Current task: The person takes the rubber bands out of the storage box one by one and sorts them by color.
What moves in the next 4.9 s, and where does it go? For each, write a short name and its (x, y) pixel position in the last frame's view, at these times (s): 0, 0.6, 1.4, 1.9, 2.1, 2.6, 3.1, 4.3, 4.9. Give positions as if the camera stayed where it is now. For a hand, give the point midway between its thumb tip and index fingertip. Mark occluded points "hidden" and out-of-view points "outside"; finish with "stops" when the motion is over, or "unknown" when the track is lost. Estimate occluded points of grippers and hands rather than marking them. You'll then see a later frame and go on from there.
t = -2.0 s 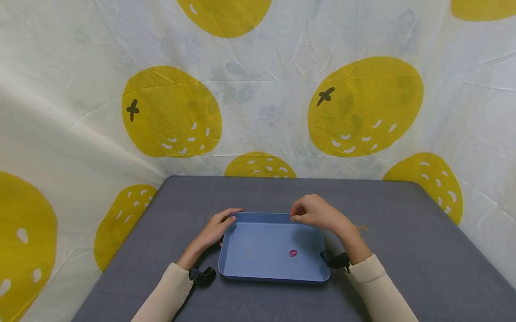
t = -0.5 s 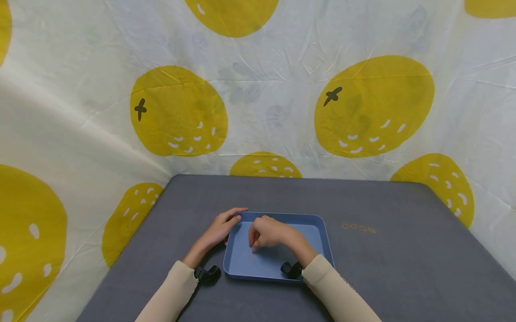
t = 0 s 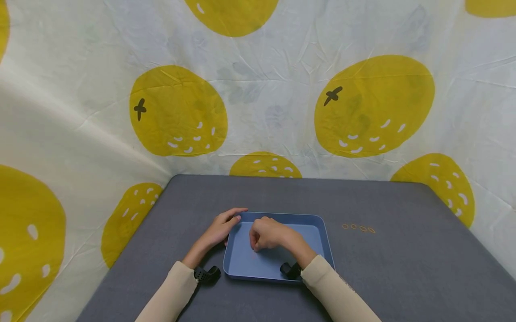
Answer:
yellow rubber band: hidden hidden hidden hidden hidden hidden (257, 246) (267, 234) (288, 230)
right hand: (259, 251) (257, 252) (259, 254) (258, 251) (258, 251) (258, 250) (260, 245) (271, 232) (292, 228)

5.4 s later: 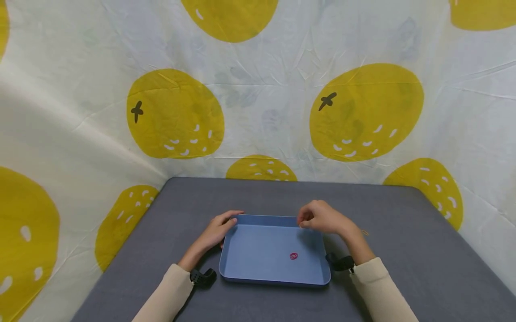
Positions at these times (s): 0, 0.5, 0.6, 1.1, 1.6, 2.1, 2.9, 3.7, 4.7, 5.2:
yellow rubber band: (301, 228) (307, 227) (309, 226) (313, 224) (314, 224) (313, 225) (313, 226) (313, 226) (309, 227) (304, 231)
right hand: (305, 227) (311, 225) (312, 224) (319, 222) (319, 223) (318, 224) (318, 224) (317, 225) (314, 226) (309, 229)

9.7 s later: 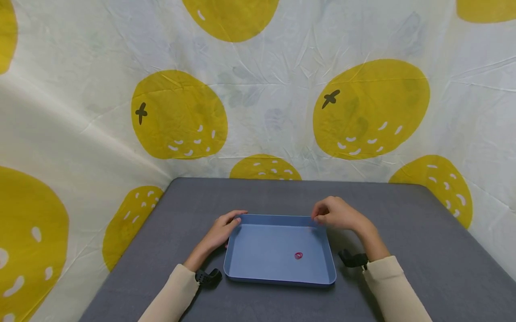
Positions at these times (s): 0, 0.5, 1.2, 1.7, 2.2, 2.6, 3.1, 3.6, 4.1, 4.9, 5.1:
yellow rubber band: (314, 224) (312, 228) (312, 228) (312, 228) hidden hidden hidden hidden hidden (315, 216) (326, 212)
right hand: (320, 221) (330, 215) (327, 211) (305, 213) (310, 224) (310, 221) (310, 225) (307, 229) (305, 227) (321, 215) (332, 213)

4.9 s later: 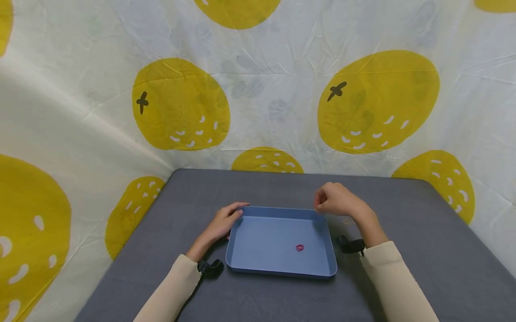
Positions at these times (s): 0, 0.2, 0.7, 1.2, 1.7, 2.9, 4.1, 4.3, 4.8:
yellow rubber band: (318, 211) (330, 208) (338, 220) (337, 219) (338, 220) hidden (338, 220) stops
right hand: (324, 210) (335, 209) (345, 221) (344, 220) (344, 218) (300, 229) (304, 247) (305, 247) (304, 241)

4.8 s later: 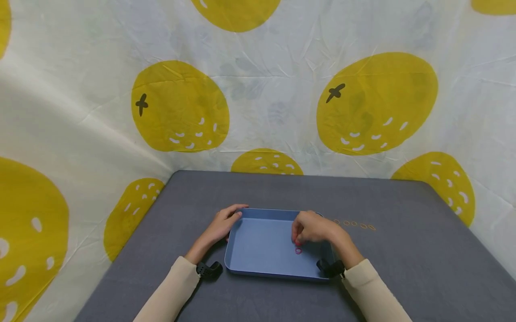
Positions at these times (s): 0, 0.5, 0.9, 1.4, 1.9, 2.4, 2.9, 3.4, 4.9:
red rubber band: (298, 244) (297, 245) (297, 238) (315, 223) (337, 222) (340, 230) (339, 230) (340, 231) hidden
right hand: (303, 243) (302, 244) (303, 238) (319, 224) (345, 225) (346, 232) (345, 232) (346, 227) (299, 240)

